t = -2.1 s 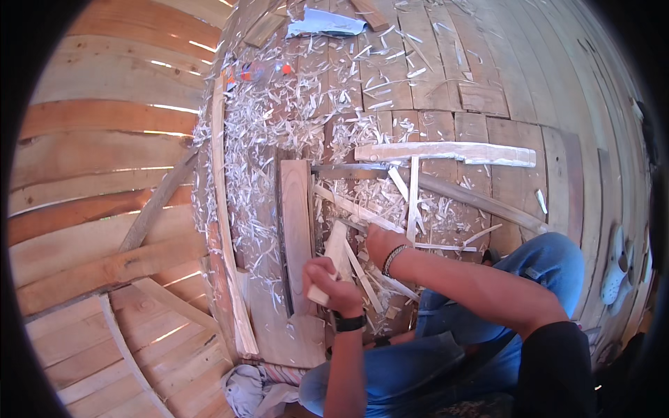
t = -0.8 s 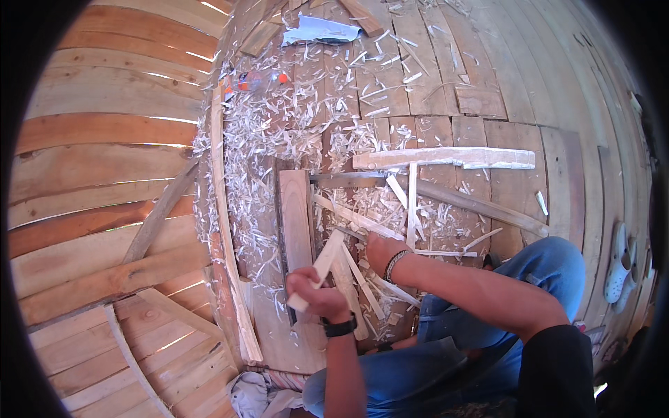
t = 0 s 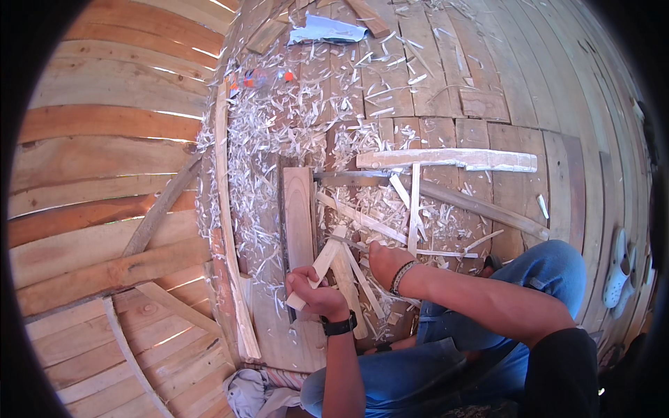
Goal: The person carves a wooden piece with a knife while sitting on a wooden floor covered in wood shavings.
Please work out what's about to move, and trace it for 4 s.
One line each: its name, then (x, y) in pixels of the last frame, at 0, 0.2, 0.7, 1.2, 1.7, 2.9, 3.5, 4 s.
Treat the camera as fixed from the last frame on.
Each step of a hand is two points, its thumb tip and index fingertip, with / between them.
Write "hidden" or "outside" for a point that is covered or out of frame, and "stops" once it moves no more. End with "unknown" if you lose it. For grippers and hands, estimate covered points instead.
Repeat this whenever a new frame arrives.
left hand: (291, 276)/(311, 279) (291, 277)/(312, 280) (290, 271)/(313, 277) (280, 273)/(301, 280) (312, 271)/(332, 279) (290, 273)/(313, 278) stops
right hand: (378, 264)/(380, 257) (376, 262)/(380, 257) (379, 255)/(383, 249) (376, 252)/(379, 249) (372, 251)/(374, 246) (376, 262)/(379, 257) stops

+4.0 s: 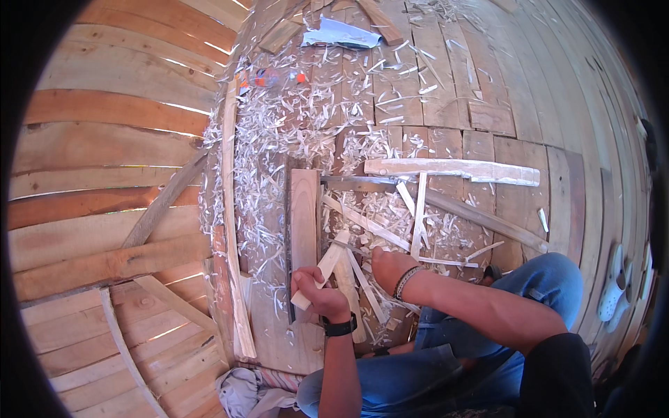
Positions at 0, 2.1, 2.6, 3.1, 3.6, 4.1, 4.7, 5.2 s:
short pale wooden slat: (322, 271) (322, 269) (317, 268) (317, 268) (317, 270) (307, 267) (302, 267) (312, 268)
left hand: (295, 273)/(315, 280) (298, 272)/(319, 280) (287, 273)/(306, 281) (288, 275)/(309, 281) (283, 275)/(299, 280) (276, 275)/(294, 279) (283, 268)/(298, 273) (304, 265)/(319, 270)

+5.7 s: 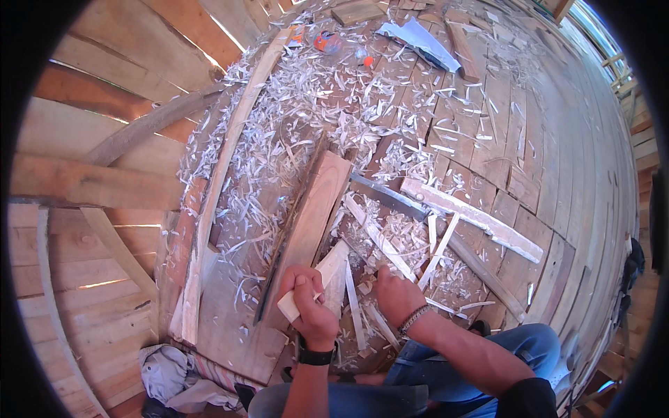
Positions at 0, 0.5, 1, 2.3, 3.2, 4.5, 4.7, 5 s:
left hand: (301, 275)/(316, 288) (292, 275)/(301, 291) (293, 273)/(307, 286) (278, 275)/(290, 287) (286, 267)/(291, 283) (283, 264)/(280, 281) (278, 264)/(278, 281) (275, 261)/(277, 280)

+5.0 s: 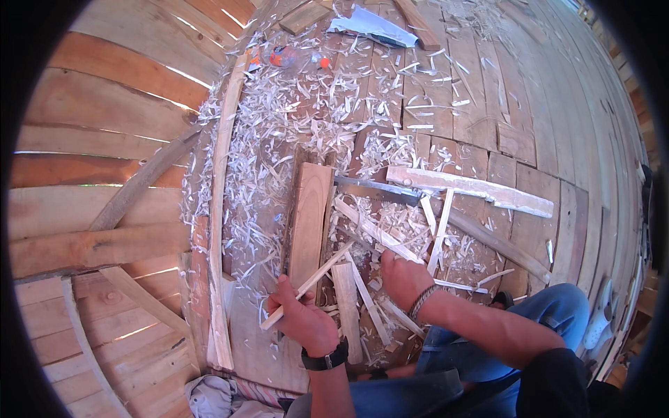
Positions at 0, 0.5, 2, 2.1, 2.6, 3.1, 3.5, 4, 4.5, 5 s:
short pale wooden slat: (307, 285) (309, 286) (322, 288) stops
carving knife: (372, 251) (373, 252) (365, 260) (362, 260) (363, 259) (370, 256) (360, 264) (360, 262) (364, 261) (370, 259)
left hand: (277, 279)/(284, 296) (281, 276)/(291, 293) (305, 276)/(319, 291) (305, 275)/(319, 292) (305, 274)/(319, 291) (303, 274)/(318, 291) (301, 275)/(315, 291) (295, 276)/(309, 291) (305, 278)/(317, 292) (295, 274)/(311, 289)
right hand: (387, 267)/(391, 263) (388, 272)/(392, 267) (384, 275)/(389, 274) (384, 277)/(388, 275) (383, 275)/(387, 273) (386, 270)/(390, 266) (383, 282)/(386, 278) (382, 282)/(385, 277) (382, 280)/(386, 276) (386, 277)/(388, 271)

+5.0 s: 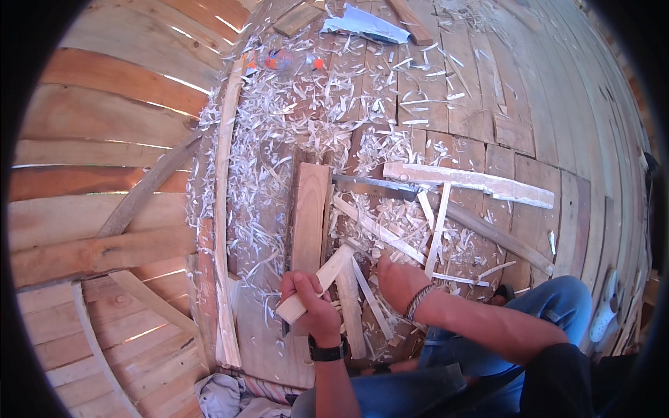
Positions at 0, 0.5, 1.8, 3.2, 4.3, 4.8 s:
short pale wooden slat: (318, 281) (315, 284) (315, 286) (308, 288) (300, 286) (302, 286)
left hand: (294, 272)/(310, 285) (290, 273)/(306, 286) (297, 276)/(309, 288) (283, 283)/(295, 291) (282, 277)/(283, 293) (272, 273)/(286, 293)

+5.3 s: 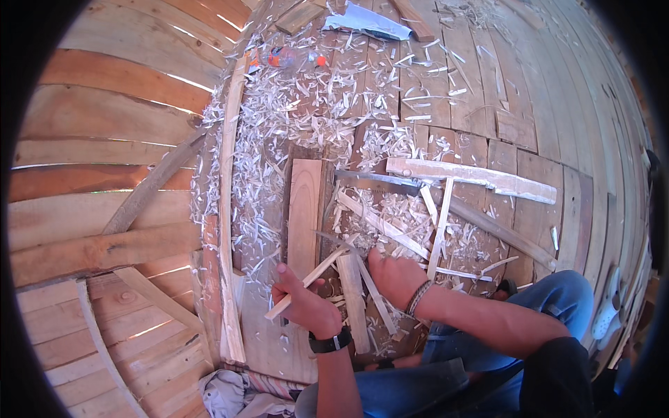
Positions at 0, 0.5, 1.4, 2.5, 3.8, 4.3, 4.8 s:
short pale wooden slat: (307, 281) (322, 280) (326, 283) (321, 277) stops
carving knife: (356, 251) (357, 257) (371, 253) (361, 253) stops
left hand: (278, 268)/(294, 283) (290, 273)/(310, 283) (301, 269)/(320, 284) (292, 269)/(312, 284) (288, 271)/(307, 284) (289, 273)/(308, 286) (300, 267)/(315, 281)
right hand: (381, 269)/(383, 264) (378, 274)/(383, 269) (385, 267)/(391, 264) (382, 273)/(385, 268) (384, 278)/(388, 274) (386, 282)/(389, 277) (383, 275)/(387, 270)

